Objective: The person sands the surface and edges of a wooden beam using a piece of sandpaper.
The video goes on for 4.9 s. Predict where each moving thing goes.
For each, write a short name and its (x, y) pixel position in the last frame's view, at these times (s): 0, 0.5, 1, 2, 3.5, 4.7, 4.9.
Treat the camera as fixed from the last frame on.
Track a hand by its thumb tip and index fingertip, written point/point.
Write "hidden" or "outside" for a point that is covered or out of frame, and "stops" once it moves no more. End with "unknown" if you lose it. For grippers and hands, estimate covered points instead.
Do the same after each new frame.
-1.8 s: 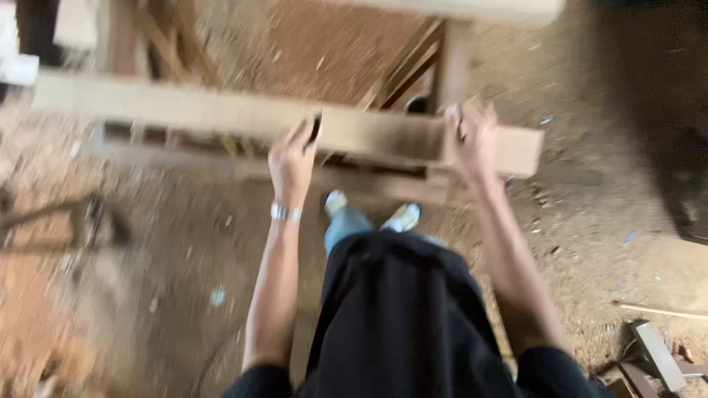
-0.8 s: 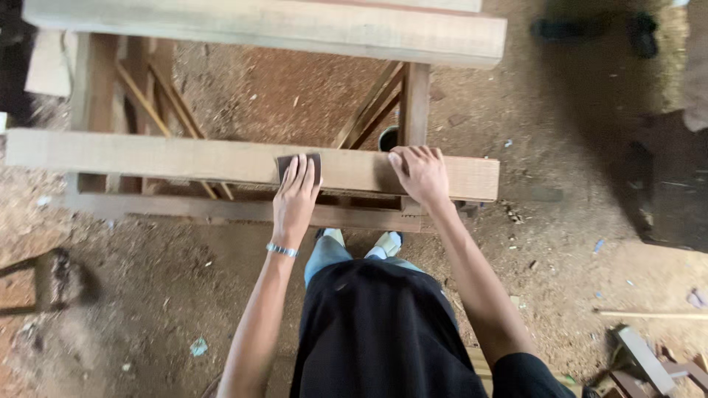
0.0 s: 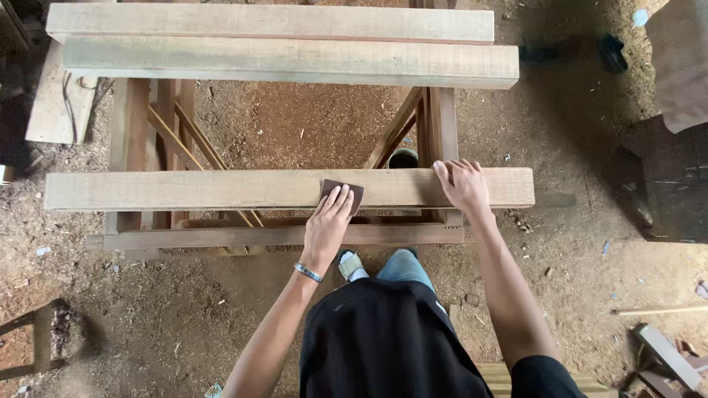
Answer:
dark square of sandpaper: (342, 197) (341, 198) (335, 186) (314, 184) (338, 195) (326, 181) (332, 185)
left hand: (353, 211)/(352, 190) (343, 207)/(347, 187) (337, 192)/(338, 175) (321, 187)/(323, 169) (352, 209)/(348, 187) (341, 189)/(338, 172) (341, 197)/(346, 177)

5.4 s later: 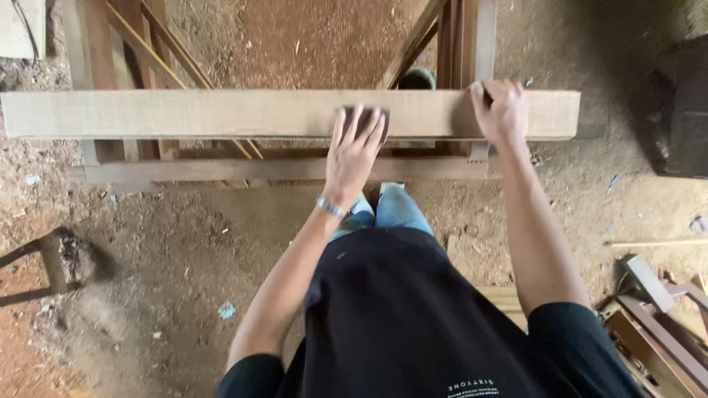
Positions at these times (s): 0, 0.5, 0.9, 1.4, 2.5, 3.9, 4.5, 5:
dark square of sandpaper: (364, 125) (365, 117) (355, 113) (357, 115) (362, 126) (367, 109) (421, 105) (442, 100)
left hand: (377, 138)/(379, 115) (378, 135)/(385, 112) (374, 129)/(376, 104) (376, 137)/(379, 112) (384, 142)/(381, 111) (393, 117)/(391, 95) (450, 112)/(446, 89) (461, 110)/(460, 91)
right hand: (476, 82)/(477, 89) (480, 81)/(480, 88) (479, 81)/(479, 90) (478, 83)/(477, 91) (474, 89)/(474, 98) (558, 84)/(557, 76) (575, 98)/(556, 94) (571, 99)/(554, 95)

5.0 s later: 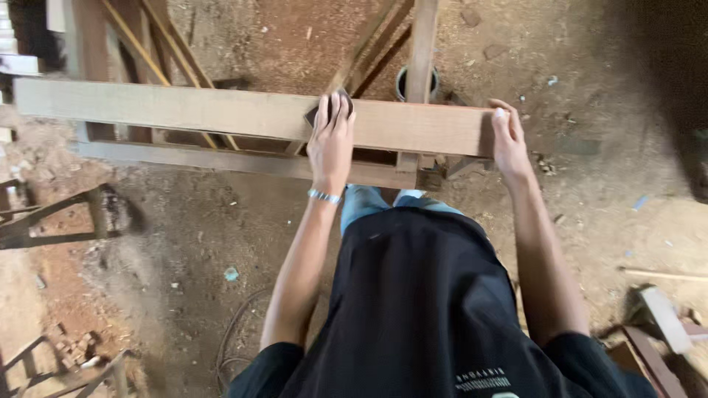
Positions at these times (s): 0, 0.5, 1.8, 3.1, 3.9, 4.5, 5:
dark square of sandpaper: (330, 108) (291, 99) (360, 127) (386, 145) (355, 162) (417, 181) (368, 145)
left hand: (354, 119)/(347, 100) (313, 108)/(312, 85) (365, 131)/(366, 120) (372, 142)/(376, 132) (338, 143)/(357, 134) (326, 152)/(336, 120) (325, 151)/(332, 120)
right hand: (501, 112)/(490, 105) (494, 113)/(485, 104) (494, 108)/(492, 96) (395, 164)/(399, 142) (358, 163)/(357, 159) (413, 186)/(414, 165) (361, 160)/(364, 131)

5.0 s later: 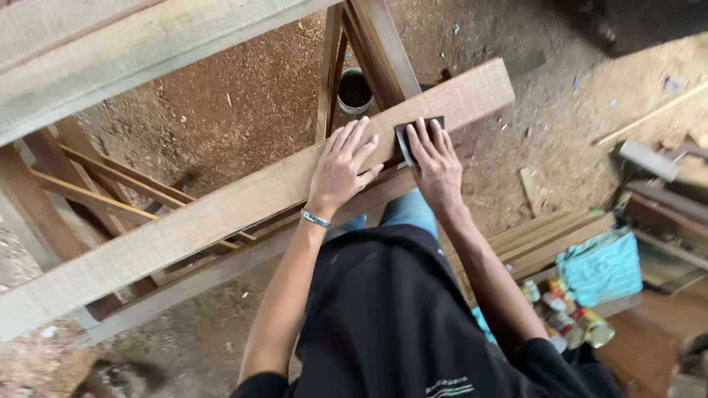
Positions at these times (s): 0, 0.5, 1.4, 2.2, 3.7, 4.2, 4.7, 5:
dark square of sandpaper: (420, 139) (410, 143) (399, 121) (440, 136) (455, 123) (431, 127) (431, 152) (440, 152)
left hand: (380, 168)/(375, 135) (384, 172)/(359, 120) (357, 158)/(356, 124) (386, 172)/(354, 125) (448, 121)/(453, 109) (451, 147)/(447, 107) (434, 172)/(428, 142) (423, 162)/(440, 143)
right hand: (416, 158)/(412, 128) (406, 159)/(395, 137) (393, 139)/(382, 120) (435, 146)/(430, 125) (469, 126)/(461, 119) (450, 120)/(444, 114) (433, 137)/(420, 135) (444, 133)/(427, 126)

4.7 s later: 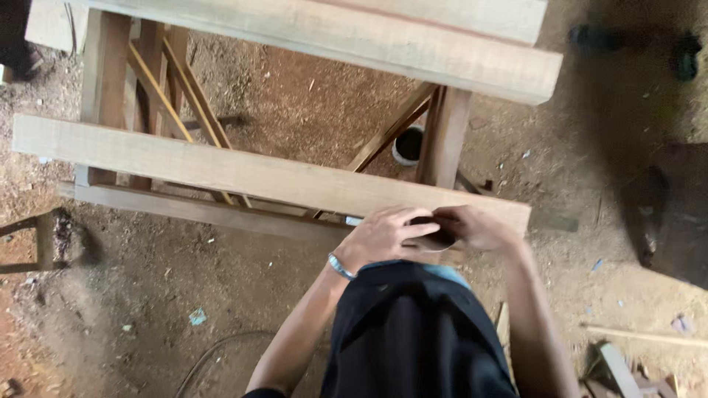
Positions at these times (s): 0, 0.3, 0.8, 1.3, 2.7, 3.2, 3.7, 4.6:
dark square of sandpaper: (434, 232) (440, 237) (423, 222) (407, 213) (399, 223) (395, 224) (398, 219) (355, 210)
left hand: (426, 250)/(435, 224) (422, 236)/(444, 229) (419, 236)/(428, 216) (421, 233)/(412, 209) (393, 232)/(391, 212) (405, 244)/(398, 220) (410, 236)/(405, 212) (367, 229)/(359, 211)
right hand: (441, 221)/(433, 213) (452, 224)/(442, 210) (492, 202)/(491, 190) (425, 170)/(411, 178) (422, 174)/(408, 180) (439, 160)/(407, 159) (455, 153)/(407, 155) (444, 165)/(427, 169)

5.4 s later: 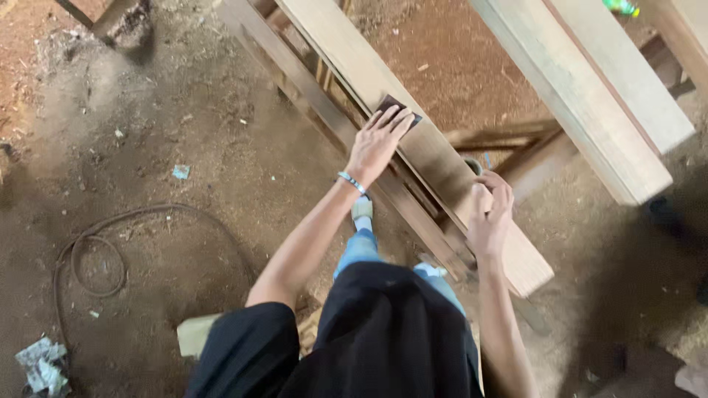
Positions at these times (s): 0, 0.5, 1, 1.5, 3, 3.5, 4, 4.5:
dark square of sandpaper: (398, 114) (414, 136) (412, 133) (405, 130) (387, 78) (385, 82) (366, 73) (363, 47)
left hand: (401, 135)/(414, 118) (429, 160)/(429, 136) (430, 153)/(423, 127) (424, 150)/(423, 129) (395, 115)/(400, 83) (378, 104)/(400, 89) (369, 97)/(388, 78) (352, 65)/(376, 51)
right hand: (480, 189)/(479, 182) (456, 171)/(469, 158) (448, 167)/(463, 151) (447, 167)/(461, 151) (487, 165)/(491, 173) (488, 152)/(488, 153) (454, 116)/(459, 109) (490, 131)/(488, 151)

